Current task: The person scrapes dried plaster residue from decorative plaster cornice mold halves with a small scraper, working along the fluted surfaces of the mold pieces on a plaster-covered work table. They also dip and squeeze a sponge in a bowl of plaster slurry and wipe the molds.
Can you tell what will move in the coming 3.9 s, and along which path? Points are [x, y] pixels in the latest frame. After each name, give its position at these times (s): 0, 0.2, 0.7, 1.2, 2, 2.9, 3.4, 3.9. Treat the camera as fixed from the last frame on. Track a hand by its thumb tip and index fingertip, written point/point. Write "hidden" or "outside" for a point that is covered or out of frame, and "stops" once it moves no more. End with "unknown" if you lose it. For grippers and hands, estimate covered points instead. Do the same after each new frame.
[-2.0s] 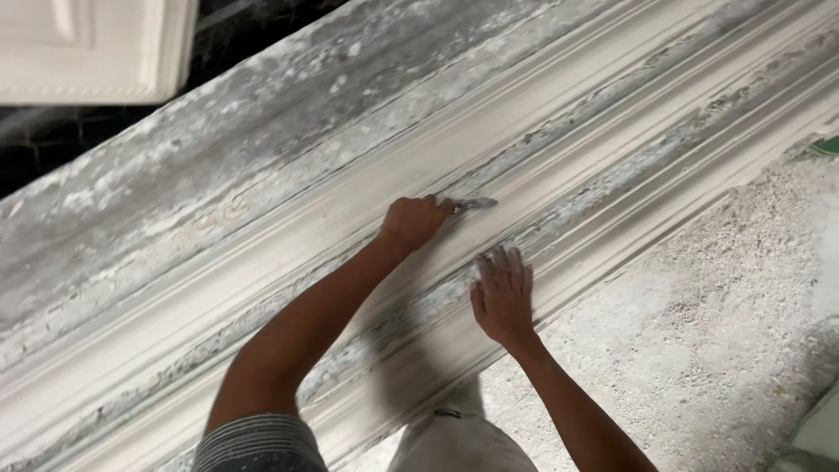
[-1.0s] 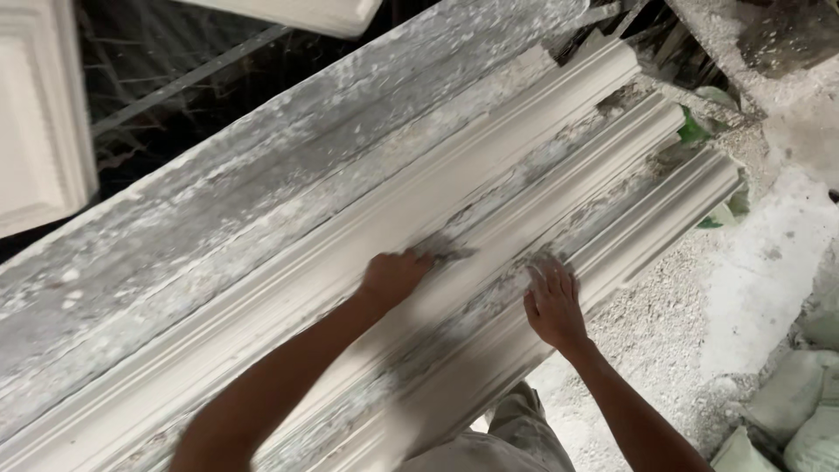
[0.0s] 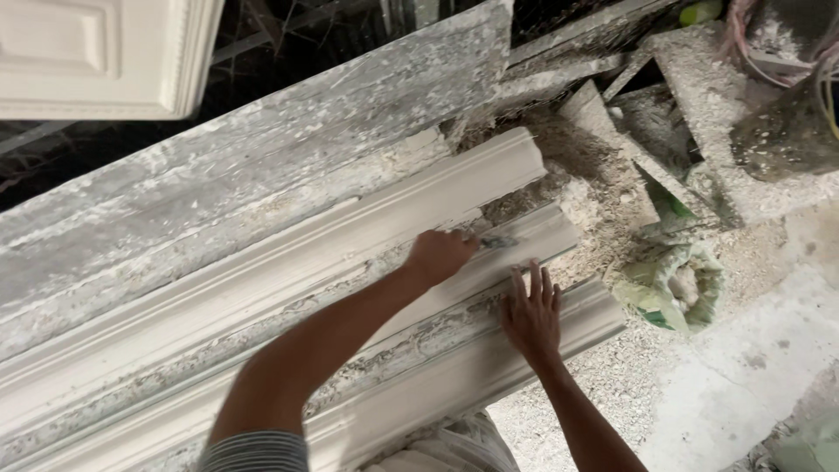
small metal scraper with purple patterned handle: [480, 243] [527, 217] [549, 212] [376, 360] outside outside outside outside
left hand: [456, 252]/[470, 234] [514, 223]/[515, 217] [532, 215]/[530, 212] [375, 385]/[367, 364] outside outside outside outside
right hand: [502, 295]/[517, 267] [505, 295]/[517, 267] [508, 292]/[518, 263] [506, 294]/[509, 271] outside outside outside outside

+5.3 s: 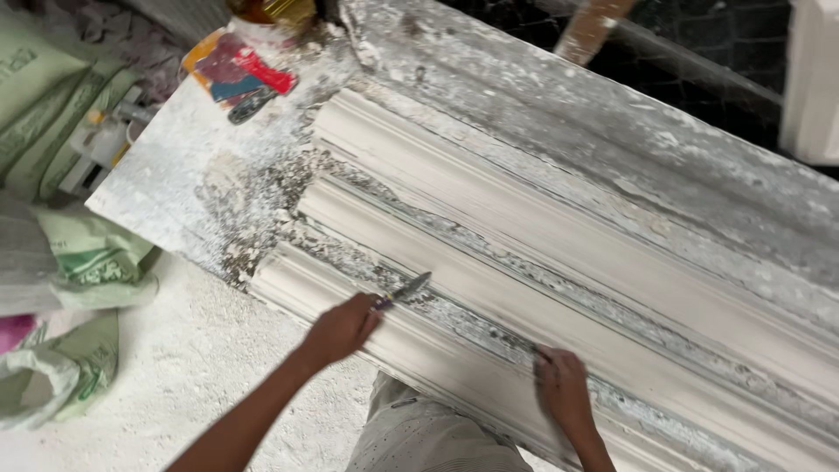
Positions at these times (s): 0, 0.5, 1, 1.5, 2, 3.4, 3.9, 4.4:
small metal scraper with purple patterned handle: [391, 299] [374, 257] [396, 273] [430, 291] [547, 354] [720, 431] outside outside
left hand: [380, 312]/[375, 306] [354, 267]/[374, 264] [375, 285]/[390, 275] [404, 299]/[424, 298] [526, 362]/[531, 361] [699, 441]/[695, 428] outside outside
right hand: [541, 358]/[541, 346] [577, 390]/[606, 378] [578, 398]/[605, 385] [583, 400]/[603, 386] [581, 398]/[607, 388] outside outside outside

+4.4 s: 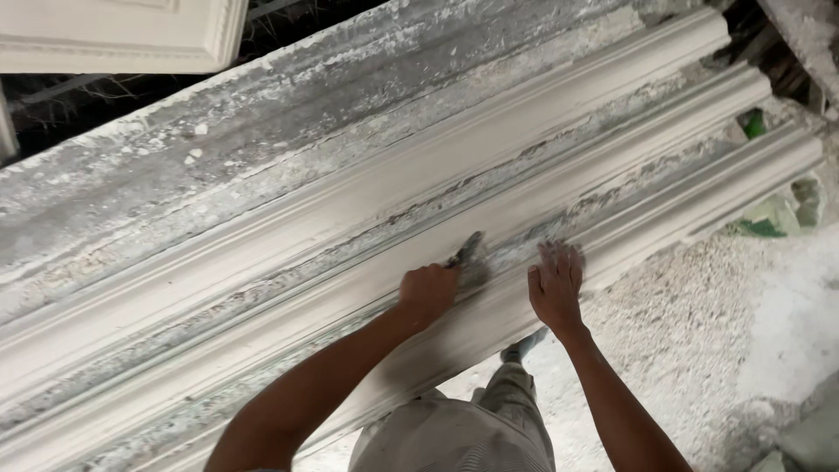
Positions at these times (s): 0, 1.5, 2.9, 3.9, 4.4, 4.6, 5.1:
small metal scraper with purple patterned handle: [458, 258] [579, 210] [705, 140] [587, 244] [467, 361] [472, 358] outside
left hand: [448, 281]/[452, 276] [578, 233]/[575, 229] [709, 159]/[703, 158] [600, 264]/[582, 250] [478, 356]/[467, 352] [481, 354]/[475, 346] outside
right hand: [533, 270]/[542, 246] [608, 208]/[622, 181] [731, 151]/[738, 132] [705, 148]/[703, 135] [554, 278]/[545, 271] [511, 318]/[500, 309] [378, 419]/[389, 409]

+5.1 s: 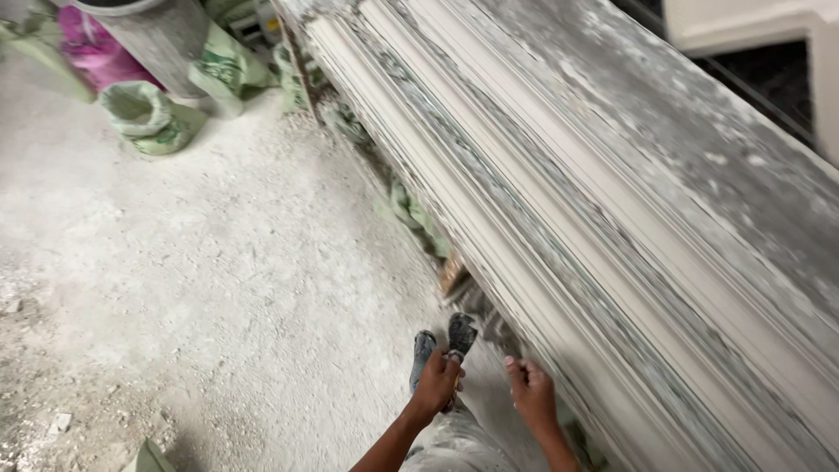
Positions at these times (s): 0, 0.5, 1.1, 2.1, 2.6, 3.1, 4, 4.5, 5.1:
small metal scraper with purple patterned handle: [455, 353] [402, 205] [386, 101] [384, 94] [364, 69] [364, 74] [394, 106] [433, 163] [458, 192]
left hand: [457, 358]/[456, 354] [397, 206]/[400, 214] [369, 99]/[378, 83] [372, 101]/[377, 96] [350, 76]/[357, 72] [357, 75]/[363, 80] [383, 96]/[399, 101] [424, 151]/[435, 157] [449, 178]/[461, 185]
right hand: [510, 362]/[511, 371] [409, 227]/[409, 203] [389, 113]/[396, 106] [382, 90]/[384, 86] [359, 66]/[362, 65] [367, 139]/[378, 116] [440, 234]/[484, 268] [441, 237]/[482, 275] [435, 219]/[471, 254]

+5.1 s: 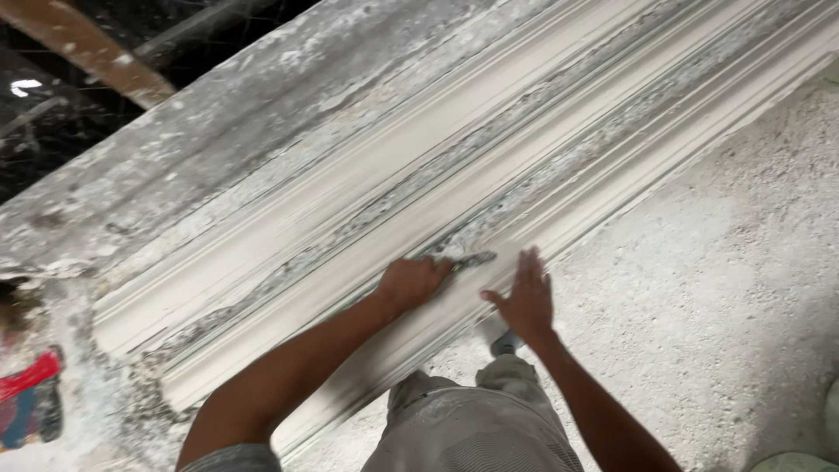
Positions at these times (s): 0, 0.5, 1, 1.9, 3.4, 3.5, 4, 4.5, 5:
small metal scraper with purple patterned handle: [458, 265] [519, 215] [676, 113] [776, 37] outside outside outside [820, 103] [834, 87]
left hand: [438, 276]/[446, 261] [495, 227]/[506, 206] [655, 127]/[654, 117] [749, 52]/[748, 46] outside outside outside [831, 101]/[834, 108] outside
right hand: [481, 293]/[526, 251] [604, 221]/[611, 200] [639, 189]/[636, 186] [771, 89]/[754, 92] outside outside outside outside outside

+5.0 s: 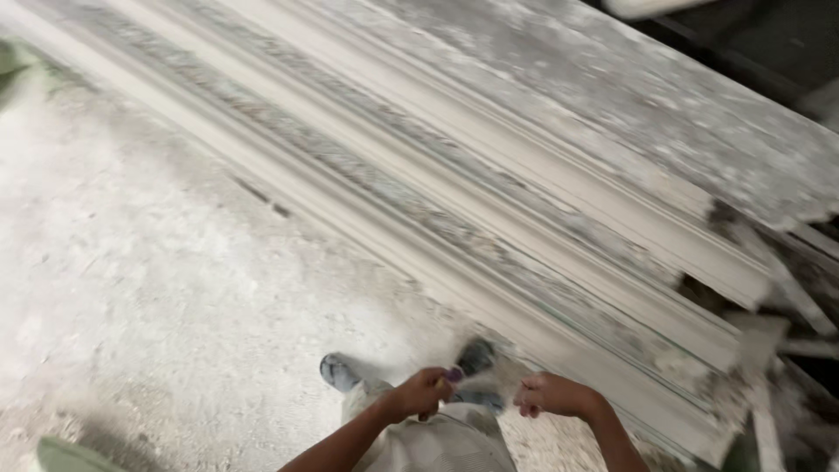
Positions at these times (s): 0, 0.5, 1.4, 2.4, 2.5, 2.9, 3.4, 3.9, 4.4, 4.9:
small metal scraper with purple patterned handle: [460, 371] [223, 291] [45, 142] [5, 11] [23, 24] [7, 17] outside outside [2, 23] [5, 27]
left hand: [452, 387]/[452, 391] [226, 308]/[229, 295] [52, 146]/[38, 139] [21, 14]/[7, 20] [39, 28]/[22, 32] [18, 19]/outside outside outside outside/[0, 28] outside/[12, 31]
right hand: [518, 396]/[520, 406] [317, 278]/[328, 285] [103, 112]/[117, 119] [57, 40]/[46, 16] [61, 41]/[52, 18] [44, 36]/[42, 15] [38, 35]/[35, 14] [46, 43]/[55, 27] [86, 77]/[97, 61] [150, 136]/[174, 129]

